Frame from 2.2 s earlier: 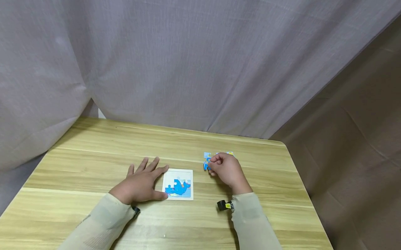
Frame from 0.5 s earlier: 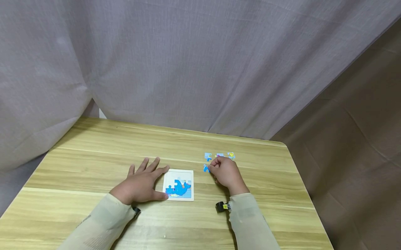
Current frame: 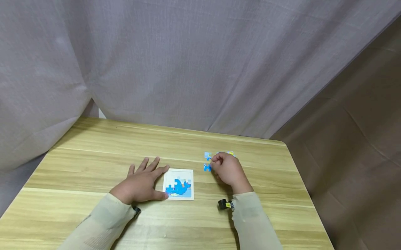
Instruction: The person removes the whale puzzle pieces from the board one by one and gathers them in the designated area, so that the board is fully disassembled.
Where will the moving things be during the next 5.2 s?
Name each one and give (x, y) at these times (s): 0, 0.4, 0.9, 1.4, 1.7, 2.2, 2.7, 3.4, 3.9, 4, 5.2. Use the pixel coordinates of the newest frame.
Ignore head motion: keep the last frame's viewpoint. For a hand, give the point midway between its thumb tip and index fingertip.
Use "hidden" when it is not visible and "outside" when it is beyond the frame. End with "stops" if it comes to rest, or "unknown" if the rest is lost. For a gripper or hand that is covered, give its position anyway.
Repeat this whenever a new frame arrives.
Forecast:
blue whale back puzzle piece: (179, 184) (179, 184) (179, 184) (179, 184) (178, 183) (178, 183) (178, 183) (179, 183) (178, 184) (178, 184) (207, 171)
right hand: (217, 163) (204, 167) (189, 179) (187, 181) (187, 182) (186, 182) (187, 182) (187, 182) (186, 179) (186, 179) (215, 168)

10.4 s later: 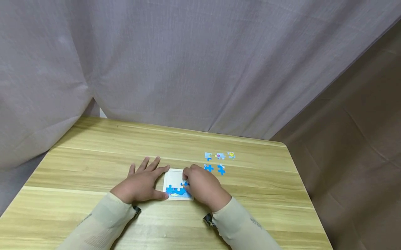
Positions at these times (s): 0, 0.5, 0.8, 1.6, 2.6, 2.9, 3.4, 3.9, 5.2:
pale blue whale tail puzzle piece: (185, 183) (187, 184) (189, 184) (193, 183) (231, 166) (232, 167) (232, 167) (232, 168) hidden
right hand: (192, 184) (192, 185) (192, 189) (200, 183) (238, 167) (239, 168) (238, 165) (239, 165) (227, 162)

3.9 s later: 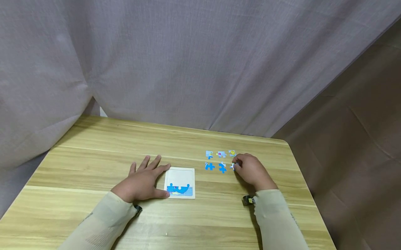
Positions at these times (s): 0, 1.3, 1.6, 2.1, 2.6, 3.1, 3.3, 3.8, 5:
blue whale chin corner puzzle piece: (171, 190) (171, 190) (171, 190) (171, 190) (171, 188) (170, 189) (169, 189) (170, 188) (186, 180)
right hand: (240, 164) (228, 161) (210, 169) (184, 182) (178, 188) (179, 189) (179, 189) (178, 188) (194, 176)

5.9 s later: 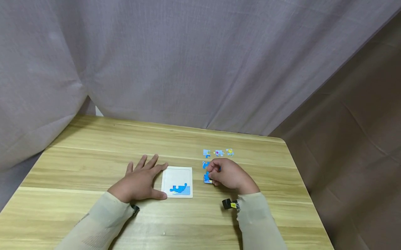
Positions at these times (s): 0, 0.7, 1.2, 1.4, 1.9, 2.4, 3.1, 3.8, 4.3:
right hand: (216, 174) (215, 175) (216, 175) (216, 175) (205, 176) (187, 185) (184, 186) stops

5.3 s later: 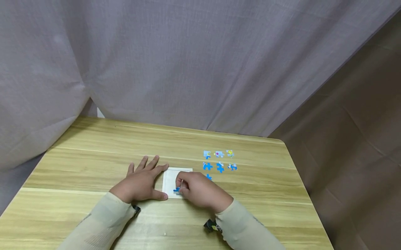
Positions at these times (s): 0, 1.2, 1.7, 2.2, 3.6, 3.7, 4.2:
blue whale belly puzzle piece: (178, 190) (220, 180) (221, 180) (220, 180) (220, 182) (220, 182) hidden
right hand: (187, 187) (227, 176) (229, 177) (229, 177) (227, 176) (224, 176) (208, 180)

